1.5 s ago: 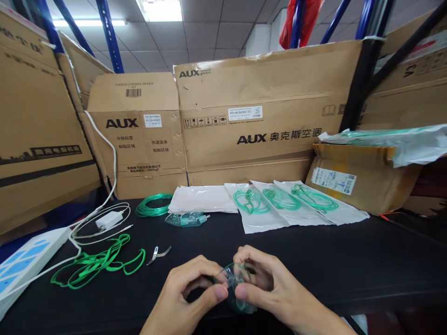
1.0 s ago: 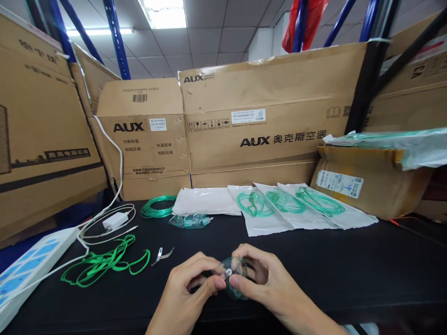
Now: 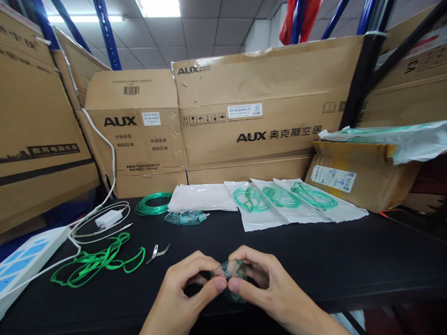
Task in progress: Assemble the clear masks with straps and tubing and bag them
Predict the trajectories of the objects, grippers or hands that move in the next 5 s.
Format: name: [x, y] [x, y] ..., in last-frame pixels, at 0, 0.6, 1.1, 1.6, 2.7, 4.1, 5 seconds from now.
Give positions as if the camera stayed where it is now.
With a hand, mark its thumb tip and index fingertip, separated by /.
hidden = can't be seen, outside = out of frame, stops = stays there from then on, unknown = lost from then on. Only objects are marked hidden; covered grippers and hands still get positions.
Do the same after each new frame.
left hand: [223, 277]/[225, 280] [219, 283]/[220, 289] [219, 282]/[222, 290] [222, 279]/[227, 280] [225, 278]/[225, 277] [222, 279]/[224, 280] [215, 281]/[219, 290]
right hand: [223, 287]/[229, 280] [223, 285]/[234, 287] [223, 286]/[236, 287] [229, 271]/[233, 277] [231, 272]/[231, 279] [232, 280]/[234, 285] [231, 286]/[231, 292]

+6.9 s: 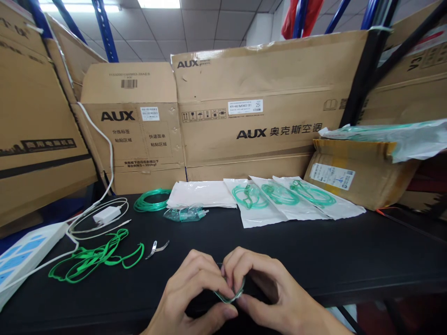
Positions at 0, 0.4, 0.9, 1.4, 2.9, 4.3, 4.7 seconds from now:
left hand: [238, 309]/[230, 299] [237, 317]/[230, 306] [229, 301]/[230, 297] [232, 296]/[229, 304] [234, 308]/[226, 304] [229, 299]/[224, 295] [215, 296]/[224, 299]
right hand: [235, 299]/[238, 301] [232, 316]/[240, 311] [231, 304]/[236, 311] [239, 295]/[234, 323] [233, 303]/[223, 273] [232, 301]/[221, 278] [224, 296]/[222, 295]

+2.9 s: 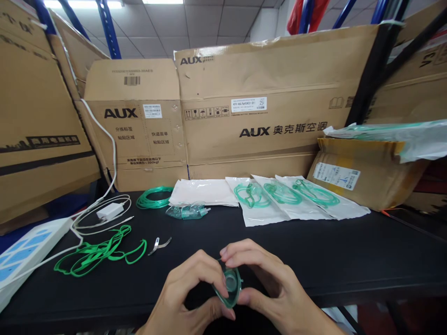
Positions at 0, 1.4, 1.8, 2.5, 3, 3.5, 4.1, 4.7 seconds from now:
clear green oxygen mask: [230, 285] [230, 284] [224, 291] [231, 296] [236, 300] [237, 293] [231, 278] [226, 262]
left hand: [236, 305]/[228, 302] [232, 297]/[227, 293] [217, 293]/[226, 297] [230, 302]/[230, 282] [239, 316]/[235, 283] [232, 300]/[233, 281] [222, 271]/[225, 279] [207, 255]/[209, 251]
right hand: [235, 300]/[226, 271] [235, 299]/[223, 276] [227, 294]/[224, 293] [238, 303]/[239, 305] [238, 326]/[239, 312] [235, 325]/[241, 307] [230, 270]/[230, 252] [233, 264]/[219, 252]

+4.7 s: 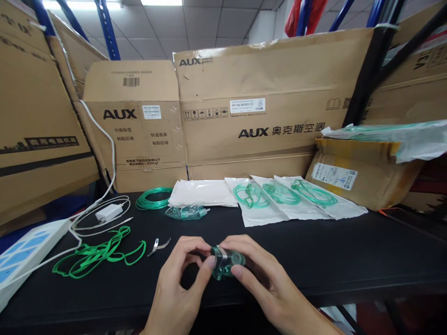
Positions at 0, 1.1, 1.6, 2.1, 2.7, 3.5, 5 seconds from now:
clear green oxygen mask: [226, 262] [228, 272] hidden hidden [237, 257] [254, 243] [248, 242]
green elastic strap: hidden hidden hidden [116, 241] [116, 226] [208, 244] [192, 240]
left hand: [207, 255]/[209, 251] [211, 262]/[206, 278] [170, 243]/[170, 244] [118, 236]/[119, 239] [129, 193]/[133, 190] [218, 253]/[227, 256] [225, 258]/[230, 261]

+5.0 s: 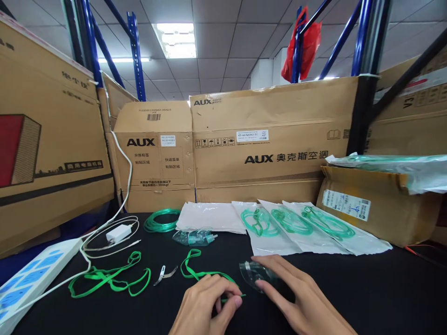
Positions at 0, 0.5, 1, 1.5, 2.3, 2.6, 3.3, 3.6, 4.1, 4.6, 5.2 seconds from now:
clear green oxygen mask: [257, 275] [250, 277] [250, 281] [250, 283] [244, 283] [239, 286] [246, 321] [245, 323] [244, 311] [241, 308] [240, 307]
green elastic strap: [199, 269] [200, 269] [202, 270] [202, 271] [203, 273] [203, 273] [217, 278] [216, 278] [228, 290] [231, 291] [226, 287]
left hand: [233, 294]/[238, 298] [234, 292]/[241, 298] [236, 297]/[241, 305] [237, 299]/[242, 308] [239, 302]/[244, 307] [242, 307]/[245, 312] [244, 313]/[245, 303] [236, 313]/[244, 305] [231, 303]/[238, 294] [230, 303]/[238, 291] [234, 302]/[239, 291]
right hand: [259, 280]/[251, 258] [251, 276]/[250, 267] [248, 283]/[247, 272] [247, 286]/[247, 273] [243, 302]/[241, 308] [247, 293]/[248, 308] [245, 300]/[247, 314] [249, 293]/[252, 311] [262, 271]/[265, 290] [270, 266]/[268, 280] [245, 287]/[244, 272]

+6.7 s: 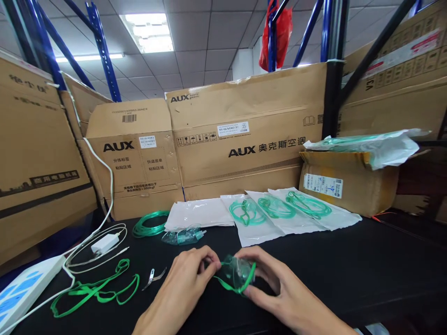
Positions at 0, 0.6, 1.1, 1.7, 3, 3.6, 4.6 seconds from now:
green elastic strap: [225, 282] [224, 283] [223, 286] [223, 287] [215, 274] [199, 293] [224, 281]
left hand: [214, 262]/[219, 267] [216, 264]/[219, 269] [215, 268]/[220, 273] [216, 270]/[221, 277] [204, 273]/[216, 268] [167, 303]/[185, 289] [231, 280]/[236, 277]
right hand: [244, 291]/[233, 264] [232, 290]/[225, 260] [232, 300]/[223, 266] [233, 299]/[227, 271] [236, 268]/[237, 280] [239, 266]/[240, 278] [235, 271]/[236, 283]

